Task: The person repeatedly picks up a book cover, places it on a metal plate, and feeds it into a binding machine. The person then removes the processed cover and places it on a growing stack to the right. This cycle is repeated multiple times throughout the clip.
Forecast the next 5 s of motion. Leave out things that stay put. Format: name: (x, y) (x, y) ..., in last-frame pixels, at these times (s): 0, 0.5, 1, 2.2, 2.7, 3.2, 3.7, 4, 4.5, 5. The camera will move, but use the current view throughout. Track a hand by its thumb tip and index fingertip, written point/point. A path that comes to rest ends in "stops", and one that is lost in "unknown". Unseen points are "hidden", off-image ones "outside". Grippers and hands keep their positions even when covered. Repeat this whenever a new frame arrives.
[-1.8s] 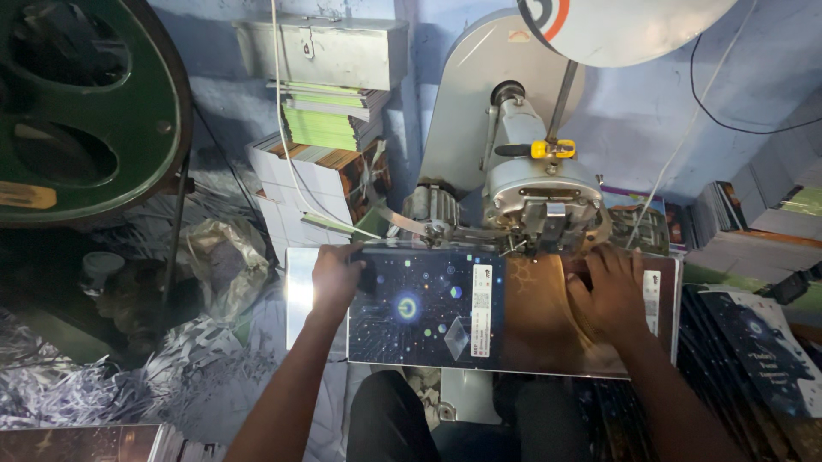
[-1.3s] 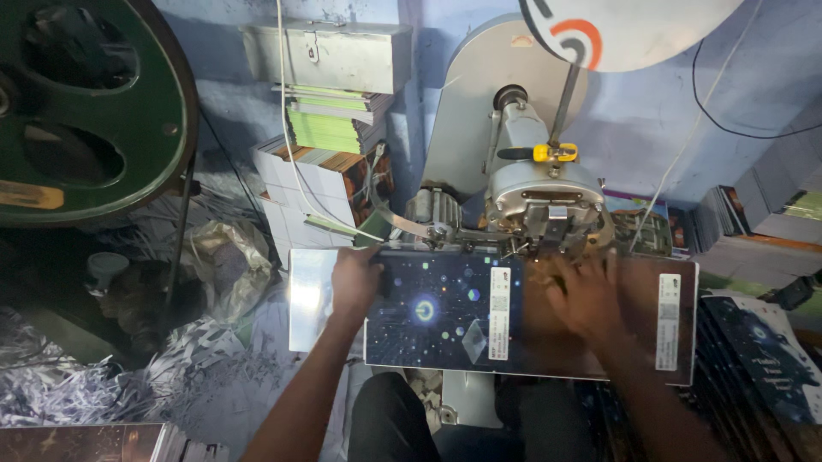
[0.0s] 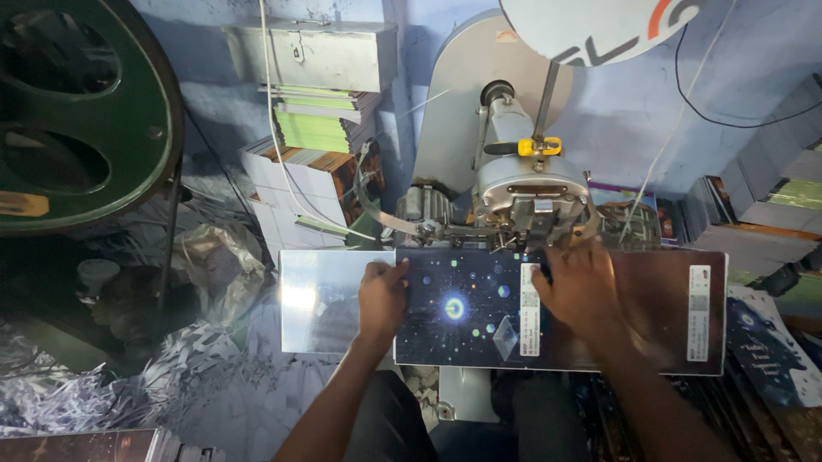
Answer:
blue and brown glossy notebook cover: (559, 309) (584, 310) (601, 309) (648, 309) (652, 309) (655, 310) (677, 315) (704, 320) (753, 330) outside
left hand: (403, 281)/(406, 262) (423, 285)/(432, 265) (438, 285)/(448, 265) (482, 295)/(491, 265) (485, 297)/(494, 265) (485, 296)/(495, 264) (490, 298)/(502, 263) (493, 302)/(504, 265) stops
right hand: (533, 271)/(548, 240) (544, 275)/(559, 247) (560, 276)/(574, 250) (558, 280)/(571, 253) (562, 281)/(575, 251) (614, 297)/(607, 243) (649, 292)/(640, 244) (675, 291)/(662, 247) (743, 302)/(750, 274) outside

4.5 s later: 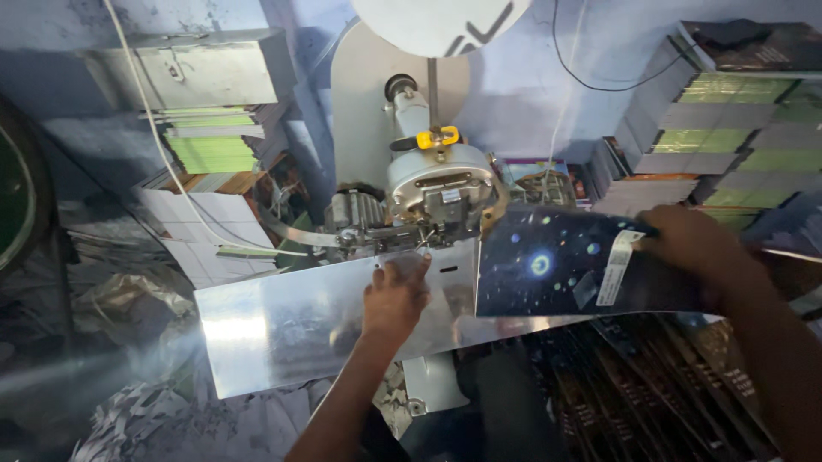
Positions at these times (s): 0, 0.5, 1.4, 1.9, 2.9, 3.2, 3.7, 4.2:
blue and brown glossy notebook cover: (649, 269) (724, 287) (704, 325) (767, 312) (767, 312) hidden hidden hidden
left hand: (428, 300)/(428, 257) (425, 298)/(428, 258) (428, 298)/(430, 257) (427, 298)/(430, 258) (325, 332)/(319, 303) (274, 343)/(264, 312) (170, 401)/(148, 371) outside
right hand: (641, 246)/(642, 219) (751, 278)/(779, 279) (698, 306)/(720, 276) (599, 288)/(608, 259) (374, 303)/(360, 277) (334, 294)/(322, 255) (322, 290)/(326, 248) (320, 291)/(324, 250)

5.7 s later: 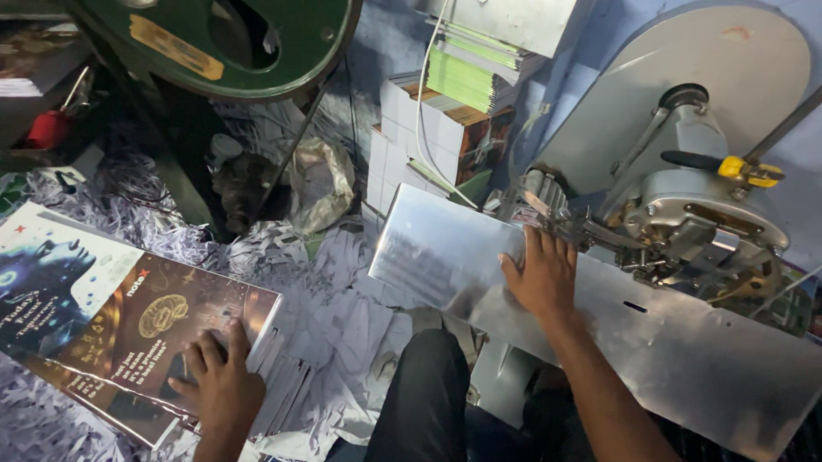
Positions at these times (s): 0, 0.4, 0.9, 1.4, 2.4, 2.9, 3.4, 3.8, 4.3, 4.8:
blue and brown glossy notebook cover: (105, 314) (108, 309) (105, 313) (100, 313) (101, 307) (95, 313) (128, 327) (153, 320) (176, 317) (174, 324)
blue and brown glossy notebook cover: hidden hidden hidden hidden hidden (73, 258) (110, 307) stops
left hand: (249, 374)/(233, 323) (213, 428)/(216, 377) (205, 426)/(216, 387) (218, 414)/(226, 364) (238, 381)/(244, 346) (236, 348)/(230, 325) (298, 376)/(292, 350) (267, 317)/(270, 298) (274, 276)/(282, 253) (267, 272)/(269, 259)
right hand: (502, 258)/(529, 223) (501, 258)/(527, 222) (502, 257)/(527, 222) (503, 258)/(527, 223) (505, 259)/(531, 225) (428, 291)/(443, 263) (318, 324)/(316, 325) (338, 333)/(339, 317) (356, 331)/(363, 311) (354, 340)/(357, 317)

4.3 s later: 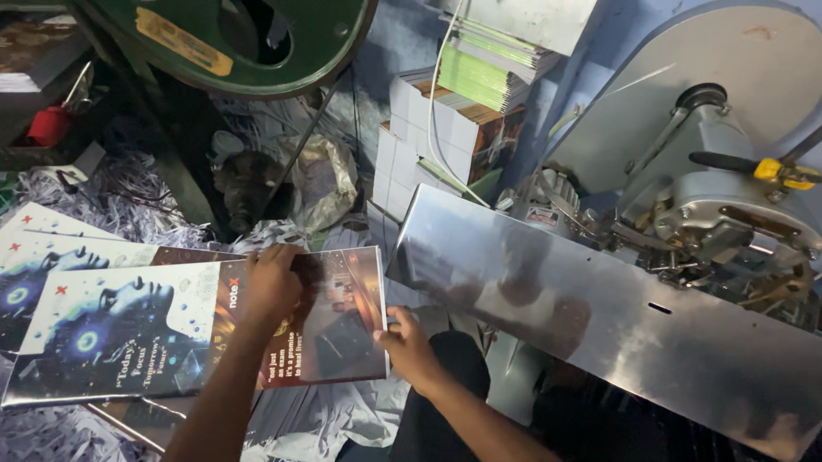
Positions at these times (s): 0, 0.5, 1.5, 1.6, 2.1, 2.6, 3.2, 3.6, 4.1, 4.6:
blue and brown glossy notebook cover: (212, 325) (213, 333) (287, 302) (300, 299) (325, 266) (328, 241) (340, 226) (347, 219) (329, 187) (346, 187)
left hand: (291, 279)/(300, 255) (284, 274)/(287, 261) (227, 206)/(208, 234) (201, 199)/(184, 227) (83, 218)/(125, 238) (95, 230)/(82, 192) (106, 149)/(90, 129) (118, 115)/(107, 88) (128, 75)/(127, 53) (159, 52)/(168, 48)
right hand: (376, 335)/(382, 314) (375, 344)/(376, 320) (470, 330)/(459, 331) (484, 331)/(472, 334) (510, 320)/(499, 323) (523, 291)/(512, 291) (566, 275)/(546, 296) (570, 285)/(554, 284) (534, 299)/(532, 299) (528, 263)/(517, 253)

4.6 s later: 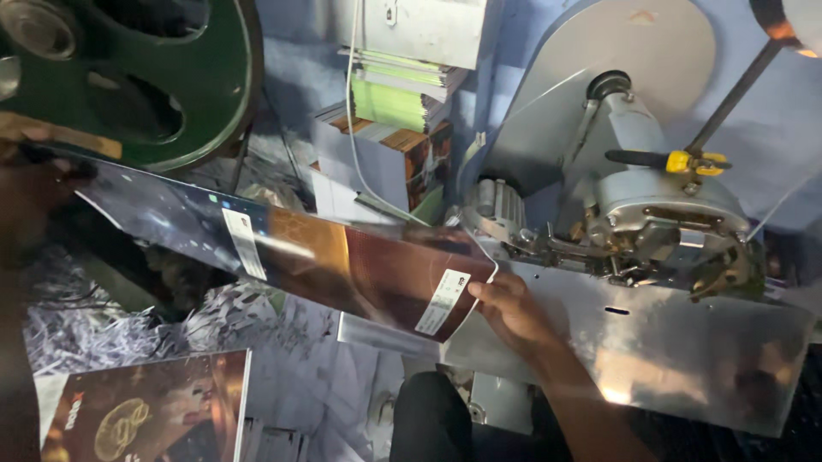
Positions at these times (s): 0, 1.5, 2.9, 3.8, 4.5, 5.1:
blue and brown glossy notebook cover: (276, 250) (409, 303) (466, 311) (501, 319) (524, 322) (549, 328)
left hand: (43, 149)/(54, 143) (284, 233)/(285, 211) (332, 242)/(335, 220) (367, 247)/(362, 227) (386, 252)/(380, 230) (406, 257)/(399, 235)
right hand: (478, 290)/(466, 280) (576, 309)/(589, 330) (635, 321)/(655, 280) (674, 328)/(699, 284) (698, 331)/(719, 288) (634, 310)/(651, 275)

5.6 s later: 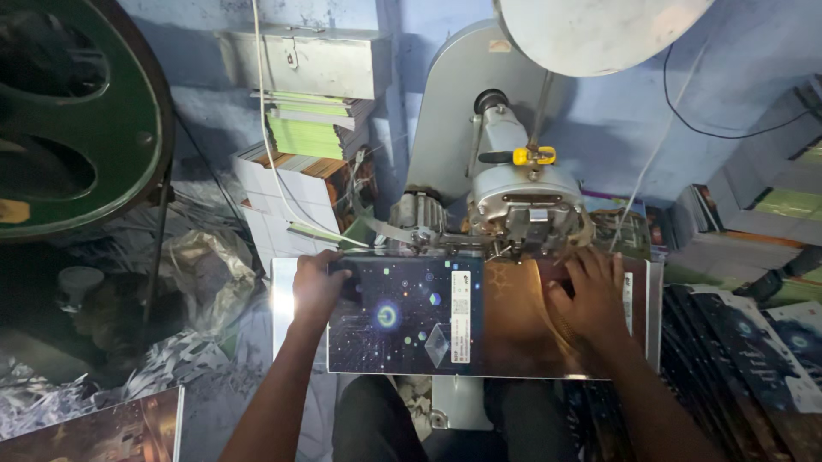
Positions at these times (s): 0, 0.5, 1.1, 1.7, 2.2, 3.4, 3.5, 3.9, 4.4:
blue and brown glossy notebook cover: (484, 317) (490, 316) (531, 318) (538, 317) (571, 319) (613, 321) (618, 321) (637, 319) (643, 320)
left hand: (348, 274)/(338, 254) (350, 274)/(324, 246) (386, 284)/(381, 265) (392, 285)/(389, 267) (422, 291)/(423, 269) (457, 301)/(463, 274) (462, 305)/(468, 278) (483, 305)/(488, 277) (490, 308)/(493, 278)
right hand: (552, 287)/(567, 258) (548, 283)/(567, 258) (550, 287)/(561, 262) (545, 282)/(559, 259) (542, 283)/(553, 258) (530, 283)/(538, 256) (534, 283)/(542, 255) (556, 284)/(568, 261) (561, 283)/(574, 260)

